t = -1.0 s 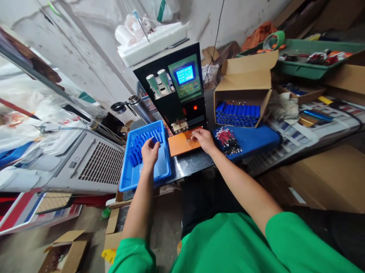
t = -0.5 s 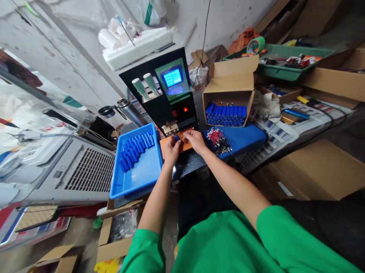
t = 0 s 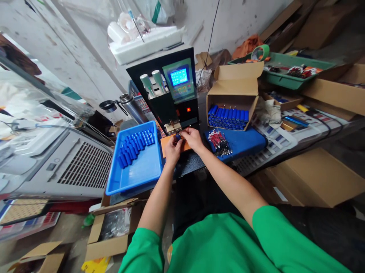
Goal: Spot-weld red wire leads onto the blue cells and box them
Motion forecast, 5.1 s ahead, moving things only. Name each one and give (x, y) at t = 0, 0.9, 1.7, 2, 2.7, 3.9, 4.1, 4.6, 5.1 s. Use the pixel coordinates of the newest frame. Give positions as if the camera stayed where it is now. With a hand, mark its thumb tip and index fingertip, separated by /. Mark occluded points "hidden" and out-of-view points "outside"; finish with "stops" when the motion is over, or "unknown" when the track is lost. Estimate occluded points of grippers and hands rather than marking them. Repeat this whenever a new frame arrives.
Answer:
left hand: (182, 139)/(182, 137) (181, 139)/(181, 137) (181, 139)/(181, 138) (179, 139)/(178, 136) (180, 146)/(181, 149) (183, 146)/(183, 137) (181, 141)/(180, 137) stops
right hand: (181, 131)/(181, 134) (178, 132)/(180, 135) (182, 135)/(185, 138) (182, 134)/(187, 140) (182, 136)/(186, 140) (186, 131)/(191, 137) (186, 131)/(191, 137) (186, 131)/(189, 137) (183, 130)/(186, 136)

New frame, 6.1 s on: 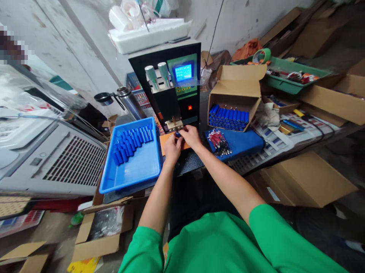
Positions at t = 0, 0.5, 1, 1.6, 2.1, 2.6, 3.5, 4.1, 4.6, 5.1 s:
blue cylindrical cell: (177, 135) (177, 135) (177, 136) (181, 135) (212, 115) (219, 106) hidden hidden hidden hidden
red wire lead: hidden hidden hidden hidden hidden hidden (219, 132) (236, 117) (203, 142) (190, 148)
left hand: (181, 137)/(180, 135) (181, 137)/(180, 136) (181, 137)/(181, 136) (181, 139)/(182, 135) (183, 136)/(181, 134) (182, 136)/(180, 135) (183, 136)/(181, 135) (182, 136)/(180, 135) (203, 149)/(203, 148) (192, 153)/(190, 156)
right hand: (180, 130)/(181, 133) (180, 131)/(181, 133) (182, 130)/(183, 133) (180, 135)/(181, 133) (209, 114)/(209, 112) (216, 109)/(214, 107) (219, 129)/(221, 131) (236, 108)/(235, 114) (204, 128)/(206, 135) (188, 143)/(190, 143)

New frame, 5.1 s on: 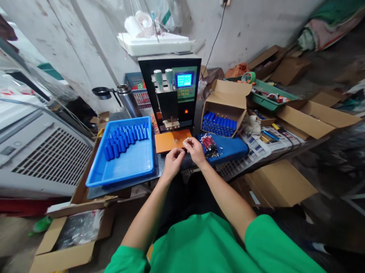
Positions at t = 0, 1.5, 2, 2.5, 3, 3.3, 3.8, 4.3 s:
blue cylindrical cell: hidden (140, 135) (169, 133) (171, 134) stops
red wire lead: (184, 147) (178, 133) (177, 134) (178, 133) (176, 132) stops
left hand: (185, 151)/(184, 154) (148, 135)/(144, 131) (173, 136)/(172, 134) stops
right hand: (183, 142)/(184, 142) (173, 133)/(175, 135) (176, 130)/(178, 133) (178, 128)/(179, 131) (176, 129)/(176, 132) stops

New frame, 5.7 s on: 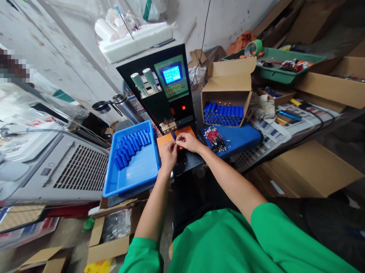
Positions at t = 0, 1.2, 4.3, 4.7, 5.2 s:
blue cylindrical cell: (174, 136) (175, 139) (173, 137) (177, 136) (215, 109)
left hand: (176, 144)/(178, 144) (180, 143)/(176, 134) (177, 137)/(177, 135) (179, 140)/(180, 135) (179, 136)/(177, 134)
right hand: (176, 142)/(177, 142) (180, 130)/(184, 134) (175, 131)/(177, 136) (176, 136)/(175, 133) (211, 108)/(211, 104)

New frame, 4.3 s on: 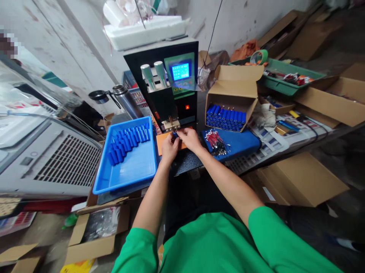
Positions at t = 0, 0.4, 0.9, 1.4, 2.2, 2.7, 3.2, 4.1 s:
blue cylindrical cell: (175, 136) (178, 135) (219, 112) (218, 109) hidden hidden hidden hidden
red wire lead: hidden hidden hidden hidden hidden (214, 128) (232, 114) (190, 148)
left hand: (178, 137)/(178, 134) (180, 139)/(181, 135) (181, 135)/(179, 133) (179, 135)/(178, 134) (180, 136)/(179, 134) (180, 135)/(179, 133) (180, 136)/(179, 133) (188, 154)/(189, 152)
right hand: (177, 130)/(178, 135) (178, 135)/(177, 131) (216, 111)/(216, 107) (214, 111)/(214, 109) (216, 124)/(215, 127) (214, 126)/(214, 127) (232, 110)/(231, 113) (190, 139)/(192, 145)

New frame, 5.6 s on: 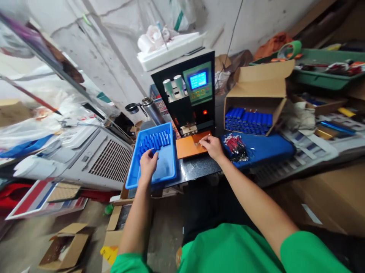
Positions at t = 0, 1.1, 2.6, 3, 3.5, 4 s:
blue cylindrical cell: (152, 153) (192, 137) (194, 138) stops
red wire lead: (200, 142) (196, 134) (199, 137) stops
left hand: (159, 152)/(157, 150) (197, 139)/(196, 136) (198, 138)/(197, 138) (197, 149)/(197, 148) (195, 145)/(195, 146) (197, 148)/(196, 143)
right hand: (200, 140)/(201, 143) (195, 133)/(195, 135) (197, 135)/(202, 140) (198, 133)/(203, 138) (197, 143)/(197, 142) (199, 139)/(201, 141)

